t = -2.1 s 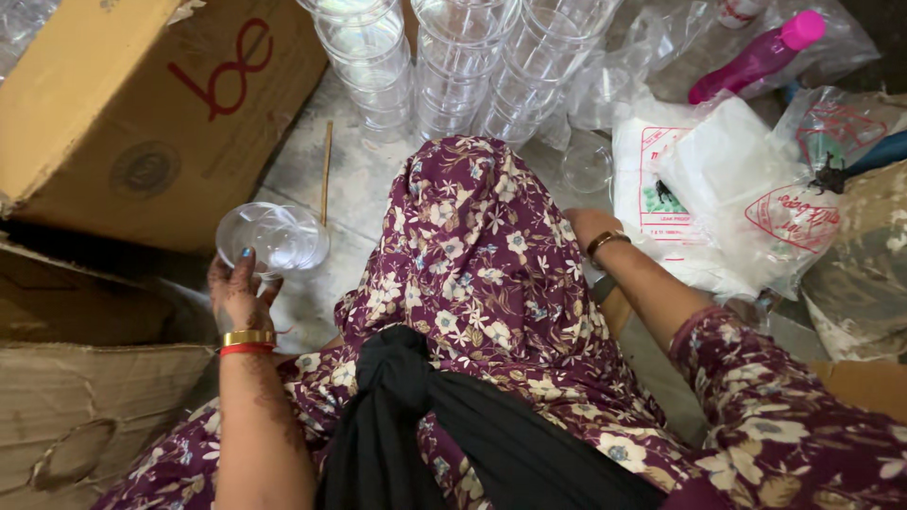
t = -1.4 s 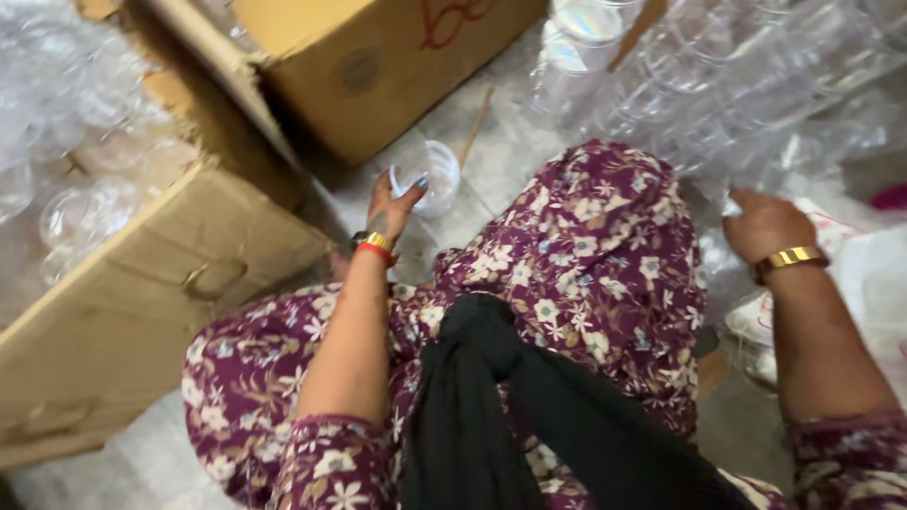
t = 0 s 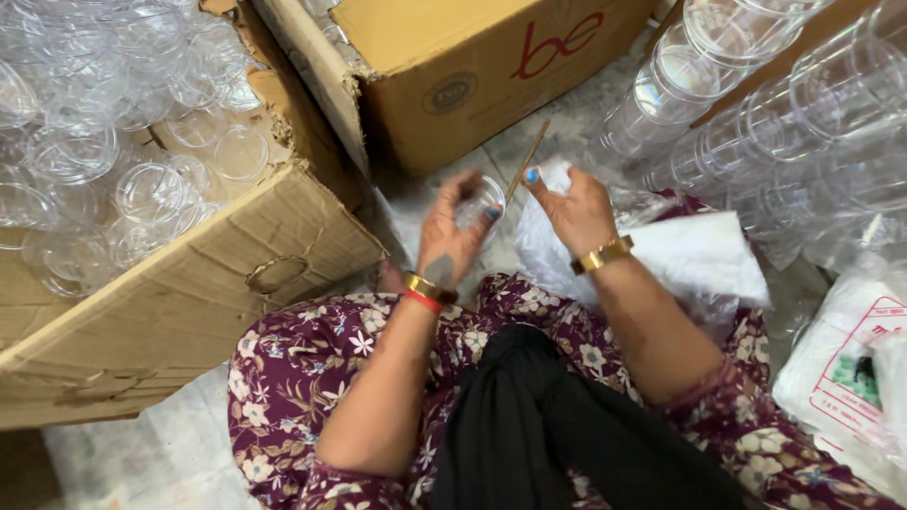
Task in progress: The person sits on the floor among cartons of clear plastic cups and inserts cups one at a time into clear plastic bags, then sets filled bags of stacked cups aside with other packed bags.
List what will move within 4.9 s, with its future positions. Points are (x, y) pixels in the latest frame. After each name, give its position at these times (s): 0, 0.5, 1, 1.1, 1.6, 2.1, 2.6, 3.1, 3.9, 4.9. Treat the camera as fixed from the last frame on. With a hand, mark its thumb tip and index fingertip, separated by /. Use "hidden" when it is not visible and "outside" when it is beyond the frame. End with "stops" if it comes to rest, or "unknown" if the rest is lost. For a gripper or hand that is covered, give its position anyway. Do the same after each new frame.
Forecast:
bunch of clear plastic bags: (645, 248) (531, 251) (530, 251) (532, 251) (530, 270) (562, 247) (562, 256) (579, 247) (559, 290) (820, 274)
clear plastic cup: (478, 201) (478, 201) (478, 201) (478, 201) (478, 201) (482, 205) (486, 208) (585, 247) (518, 234) hidden
clear plastic bag: hidden hidden hidden hidden (455, 226) (476, 218) (495, 225) (563, 242) (510, 244) (874, 238)
left hand: (497, 214)/(469, 180) (459, 194)/(465, 202) (468, 200)/(467, 205) (465, 202)/(462, 205) (377, 177)/(389, 188) (422, 193)/(419, 183) (450, 182)/(448, 177) (478, 201)/(500, 191) (455, 260)/(477, 267) (381, 201)/(382, 186)
right hand: (525, 181)/(552, 189) (530, 196)/(530, 186) (511, 203)/(513, 195) (514, 197)/(517, 193) (523, 213)/(508, 218) (507, 188)/(516, 166) (522, 173)/(516, 159) (522, 193)/(504, 186) (562, 230)/(559, 208) (887, 229)/outside

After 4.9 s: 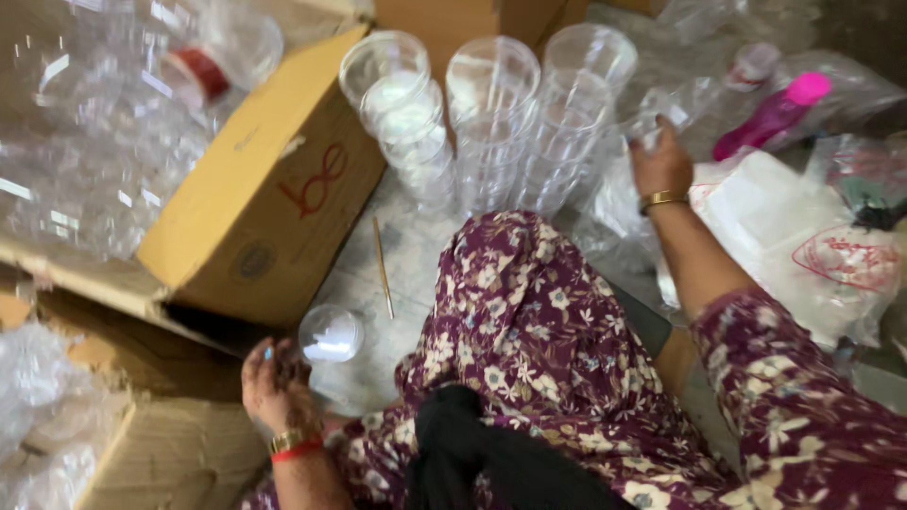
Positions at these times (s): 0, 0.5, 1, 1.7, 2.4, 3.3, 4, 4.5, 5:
bunch of clear plastic bags: (624, 191) (470, 299) (438, 283) (430, 294) (438, 295) (438, 314) (432, 329) (443, 340) (600, 299)
clear plastic cup: (330, 334) (330, 334) (330, 334) (330, 334) (330, 334) (353, 321) (308, 347) (342, 322) (521, 244)
clear plastic bag: hidden hidden hidden (367, 300) (354, 322) (375, 327) (310, 355) (327, 337) (536, 230)
left hand: (270, 357)/(265, 345) (324, 345)/(324, 299) (359, 318)/(345, 316) (325, 309)/(338, 310) (282, 331)/(277, 327) (325, 299)/(334, 304) (213, 385)/(246, 353) (262, 374)/(279, 341) (271, 356)/(271, 345)
right hand: (630, 139)/(665, 125) (468, 237)/(456, 241) (351, 274)/(349, 283) (361, 278)/(360, 279) (358, 305)/(363, 288) (355, 281)/(359, 278) (358, 303)/(342, 313) (379, 329)/(359, 296) (595, 225)/(580, 218)

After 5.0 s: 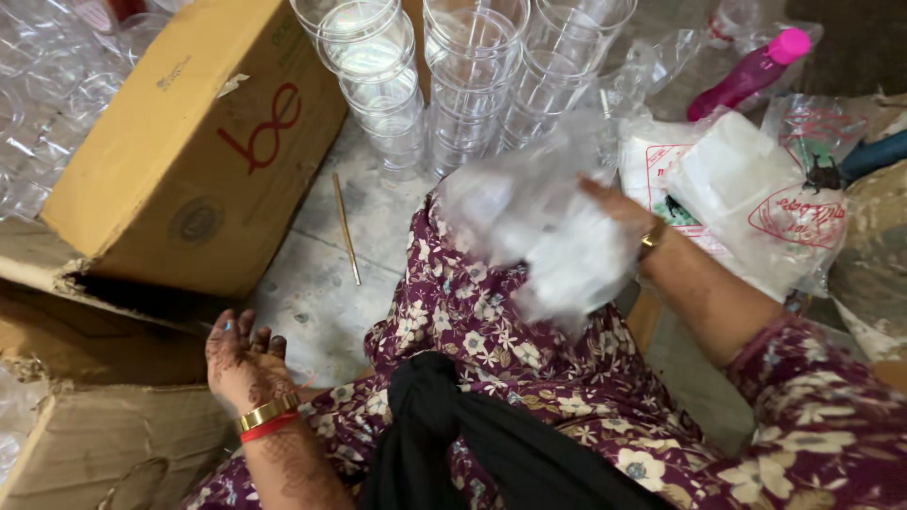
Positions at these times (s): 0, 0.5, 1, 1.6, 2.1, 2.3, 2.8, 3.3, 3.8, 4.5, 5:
bunch of clear plastic bags: (574, 262) (622, 185) (535, 215) (474, 246) (460, 260) (456, 261) (457, 274) (456, 271) (457, 274) (449, 260) (454, 247)
stack of clear plastic cups: (380, 88) (380, 88) (380, 88) (380, 88) (380, 88) (380, 88) (389, 63) (387, 59) (392, 63) (324, 160) (303, 246)
clear plastic cup: hidden hidden hidden hidden hidden (368, 15) (376, 25) (372, 14) (379, 13) (292, 128) (249, 245)
clear plastic bag: (510, 191) (609, 113) hidden hidden hidden hidden hidden hidden hidden hidden hidden
left hand: (227, 328)/(226, 316) (311, 302)/(299, 293) (394, 290)/(358, 267) (312, 288)/(261, 296) (407, 205)/(347, 175) (427, 172)/(348, 136) (436, 155)/(353, 123) (431, 154)/(355, 115) (431, 164)/(353, 126) (393, 227)/(334, 201) (388, 288)/(348, 258)
right hand: (572, 187)/(556, 179) (652, 113)/(667, 117) (494, 254)/(487, 234) (431, 329)/(403, 320) (433, 357)/(430, 356) (423, 366)/(416, 362) (413, 382)/(405, 383) (413, 384)/(408, 383) (418, 384)/(408, 383) (427, 362)/(421, 357) (422, 348)/(411, 333)

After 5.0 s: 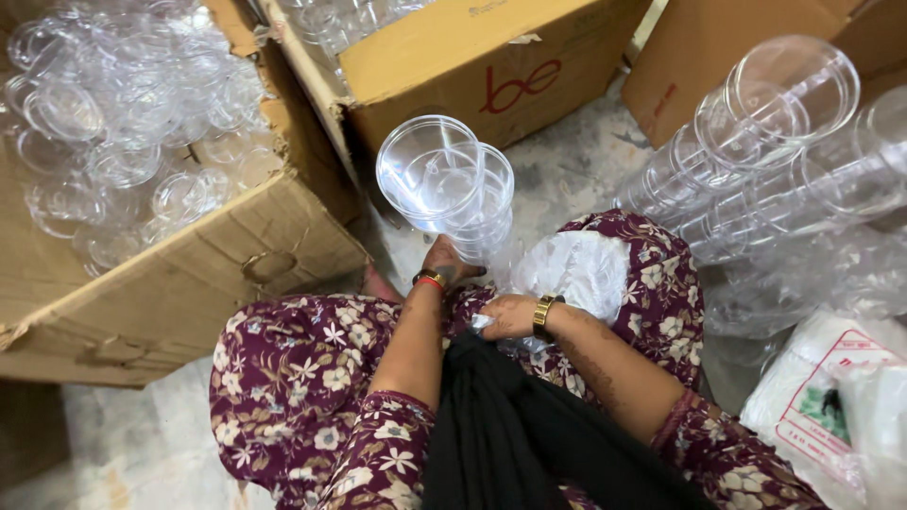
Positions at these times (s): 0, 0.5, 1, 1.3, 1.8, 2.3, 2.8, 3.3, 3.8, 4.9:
bunch of clear plastic bags: (567, 280) (568, 277) (569, 273) (571, 276) (570, 275) (569, 275) (584, 286) (571, 334) (530, 345) (519, 370)
clear plastic cup: (432, 170) (450, 175) (450, 175) (450, 175) (471, 161) stops
clear plastic bag: hidden hidden hidden hidden hidden hidden hidden hidden (533, 320) (484, 321)
left hand: (491, 271)/(480, 226) (375, 211)/(336, 180) (498, 220)/(402, 120) (497, 231)/(379, 132) (498, 246)/(390, 171) (499, 245)/(400, 174) (455, 277)/(377, 218) (529, 361)/(530, 337) (488, 316)/(493, 307) (377, 264)/(406, 269)
right hand: (481, 336)/(481, 318) (484, 333)/(491, 321) (486, 330)/(487, 316) (487, 334)/(491, 322) (485, 334)/(490, 322) (485, 334)/(489, 321) (503, 297)/(495, 298) (588, 269)/(548, 265) (561, 300)/(540, 285) (552, 298)/(536, 306)

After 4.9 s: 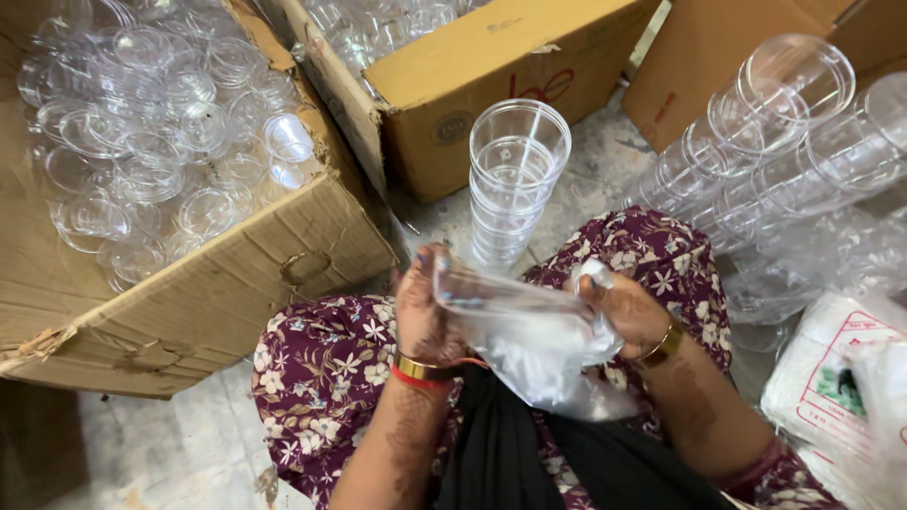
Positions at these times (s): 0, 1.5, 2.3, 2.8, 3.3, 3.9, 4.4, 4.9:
bunch of clear plastic bags: (560, 354) (656, 343) (640, 388) (807, 418) (729, 323) (575, 297) (545, 271) (547, 287)
clear plastic cup: (520, 146) (635, 432) (550, 374) hidden hidden hidden hidden hidden
clear plastic bag: (510, 319) (623, 415) (489, 356) (798, 293) hidden hidden hidden hidden
left hand: (427, 252)/(452, 257) (587, 325)/(596, 294) (461, 305)/(490, 296) (443, 287)/(456, 279) (534, 323)/(527, 285) (548, 272)/(548, 262) (512, 237)/(514, 235) (489, 215)/(506, 223)
right hand: (590, 282)/(571, 293) (660, 290)/(621, 286) (606, 440)/(579, 355) (794, 354)/(855, 365) (733, 303)/(708, 283) (610, 268)/(595, 258) (589, 227)/(564, 232) (606, 237)/(554, 248)

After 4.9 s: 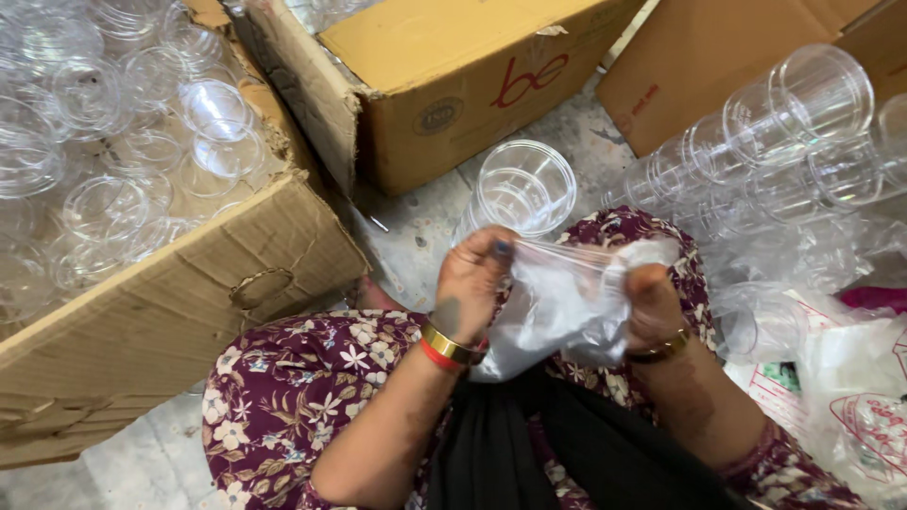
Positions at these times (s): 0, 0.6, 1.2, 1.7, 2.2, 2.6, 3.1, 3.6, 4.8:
bunch of clear plastic bags: (567, 312) (564, 247) (555, 285) (576, 284) (598, 281) (583, 346) (571, 367) (785, 339) (561, 298)
clear plastic cup: (526, 188) (526, 188) (526, 188) (527, 369) (511, 363) (496, 375) (587, 308) hidden hidden
clear plastic bag: (553, 297) (545, 233) (529, 262) (520, 336) (449, 320) (426, 336) (531, 292) (761, 260) hidden
left hand: (501, 231)/(517, 238) (476, 211)/(463, 209) (490, 230)/(478, 208) (445, 276)/(475, 305) (348, 266)/(409, 302) (353, 287)/(401, 268) (512, 329)/(531, 258) (490, 270)/(494, 243) (520, 246)/(511, 238)
right hand: (637, 262)/(569, 265) (578, 154)/(595, 143) (585, 240)/(581, 213) (559, 261)/(556, 243) (598, 314)/(592, 282) (557, 380)/(513, 313) (629, 339)/(615, 290) (833, 325)/(878, 311) (561, 243)/(557, 235)

